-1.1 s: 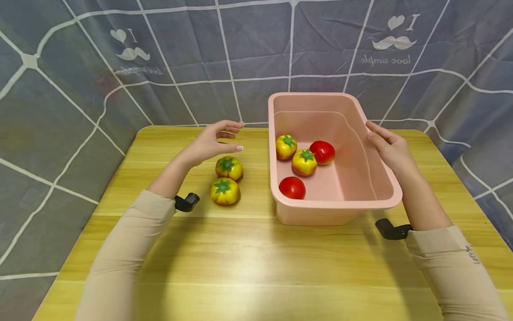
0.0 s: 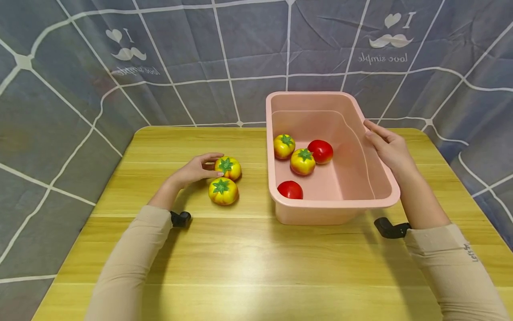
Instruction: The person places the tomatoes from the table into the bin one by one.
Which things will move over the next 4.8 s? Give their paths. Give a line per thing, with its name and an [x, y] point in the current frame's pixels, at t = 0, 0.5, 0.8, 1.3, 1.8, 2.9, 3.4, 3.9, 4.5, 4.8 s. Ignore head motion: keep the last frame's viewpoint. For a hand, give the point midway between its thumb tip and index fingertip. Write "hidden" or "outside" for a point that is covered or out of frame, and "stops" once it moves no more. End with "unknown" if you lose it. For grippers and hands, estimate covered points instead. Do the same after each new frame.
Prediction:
yellow-red tomato: [228, 169] [228, 168] [227, 166] [224, 159] [219, 149] [242, 129] [262, 124] [279, 124] [290, 130] [285, 168]
left hand: [220, 164] [220, 163] [219, 161] [215, 154] [210, 144] [231, 124] [251, 118] [270, 117] [281, 124] [279, 126]

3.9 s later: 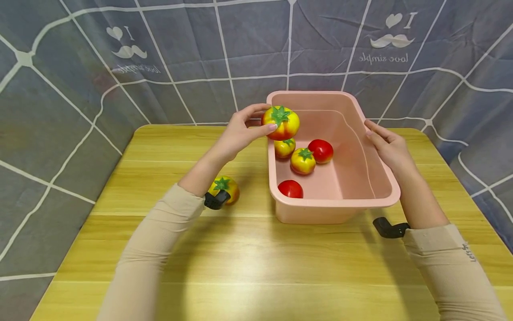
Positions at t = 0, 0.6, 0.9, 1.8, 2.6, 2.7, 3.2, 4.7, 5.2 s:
yellow-red tomato: [281, 123] [291, 129] [286, 167] stops
yellow-red tomato: [224, 190] [224, 190] [224, 190] [224, 190] [224, 189] [224, 189] [225, 188] [234, 172] [237, 149]
left hand: [271, 116] [282, 123] [280, 126] [229, 147] [216, 181] [216, 182] [220, 186] [229, 170] [231, 146]

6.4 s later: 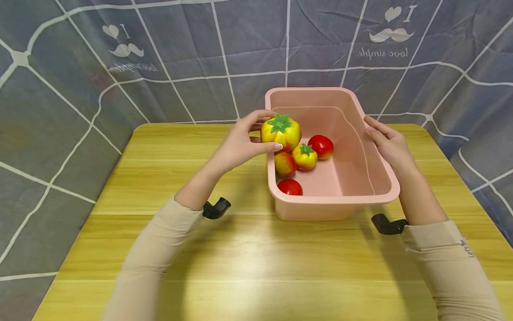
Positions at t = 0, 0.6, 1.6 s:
yellow-red tomato: [281, 134] [306, 139] hidden
left hand: [276, 129] [304, 135] unknown

